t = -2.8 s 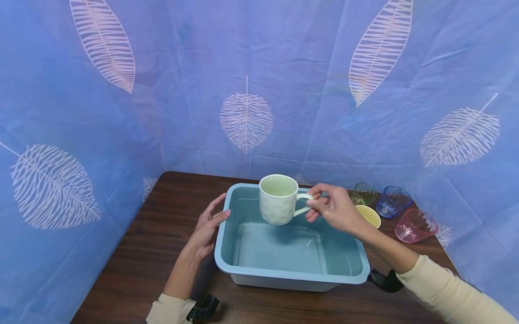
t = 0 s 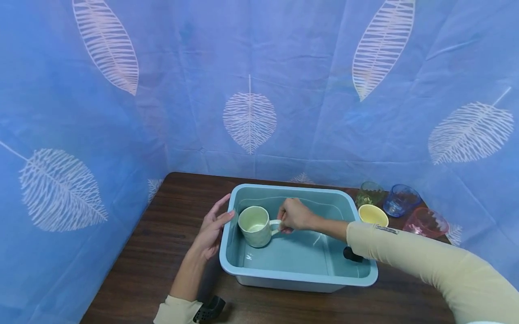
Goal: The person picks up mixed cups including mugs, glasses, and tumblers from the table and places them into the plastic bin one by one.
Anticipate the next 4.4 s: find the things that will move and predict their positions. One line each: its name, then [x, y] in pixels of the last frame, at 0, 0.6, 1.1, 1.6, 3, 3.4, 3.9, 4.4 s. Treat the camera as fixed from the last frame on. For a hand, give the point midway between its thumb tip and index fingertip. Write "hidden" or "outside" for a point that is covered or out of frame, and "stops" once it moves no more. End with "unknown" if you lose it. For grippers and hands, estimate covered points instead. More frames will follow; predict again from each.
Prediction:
right hand: [284, 223] [291, 210] [305, 215] [324, 216] [365, 203] [375, 203] [386, 205] [404, 201]

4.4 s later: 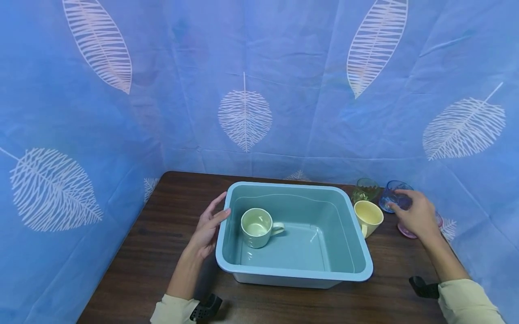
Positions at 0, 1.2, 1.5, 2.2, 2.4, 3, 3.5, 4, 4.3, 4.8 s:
pink transparent cup: [419, 222] [419, 222] [419, 222] [420, 221] [421, 221] [424, 217] [424, 210] [431, 201] stops
right hand: [399, 197] [421, 208] [430, 209] [436, 213] [436, 213] [438, 209] [440, 204] [444, 194] [441, 192] [444, 188]

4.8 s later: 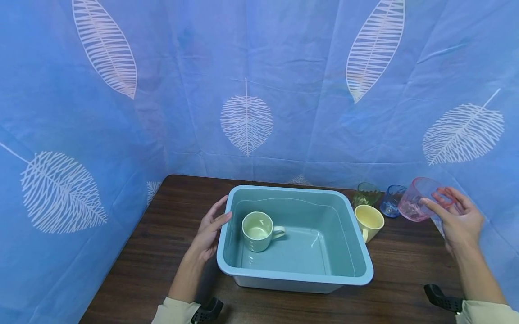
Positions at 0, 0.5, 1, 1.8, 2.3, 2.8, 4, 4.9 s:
pink transparent cup: [420, 200] [416, 196] [411, 194] [400, 192] [385, 196] [373, 203] [349, 230] [335, 238]
right hand: [443, 192] [439, 187] [433, 186] [424, 188] [409, 193] [390, 202] [361, 225] [336, 237]

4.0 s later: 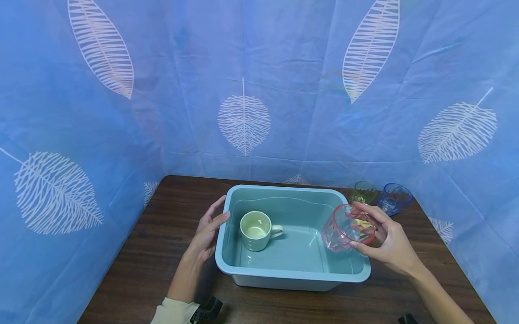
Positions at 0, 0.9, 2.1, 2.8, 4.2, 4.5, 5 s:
pink transparent cup: [347, 229] [334, 236] [322, 249] [325, 257] stops
right hand: [359, 223] [334, 235] [323, 249] [328, 258] [336, 228] [348, 211] [365, 205]

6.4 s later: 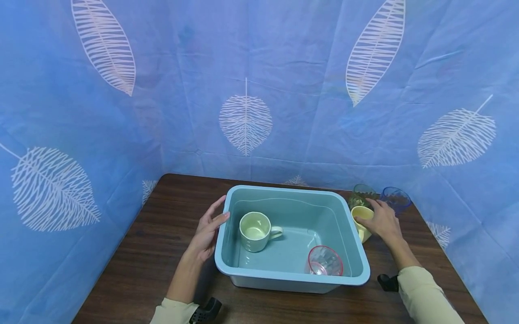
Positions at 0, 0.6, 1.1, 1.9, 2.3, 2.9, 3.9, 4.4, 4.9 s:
tall yellow mug: [362, 223] [362, 223] [362, 223] [364, 224] [368, 227] [368, 227] [369, 228] [373, 223] [379, 216]
right hand: [369, 209] [369, 212] [368, 214] [375, 227] [380, 243] [381, 243] [393, 241] [396, 233] [407, 226]

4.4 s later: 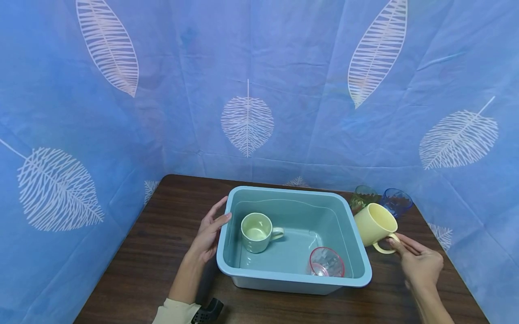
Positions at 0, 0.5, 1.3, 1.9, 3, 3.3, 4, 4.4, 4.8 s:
tall yellow mug: [375, 224] [381, 217] [392, 200] [379, 198] [320, 212] [304, 221] [284, 240] [277, 242] [273, 242]
right hand: [398, 234] [408, 228] [427, 213] [416, 211] [352, 215] [337, 222] [312, 236] [304, 239] [301, 238]

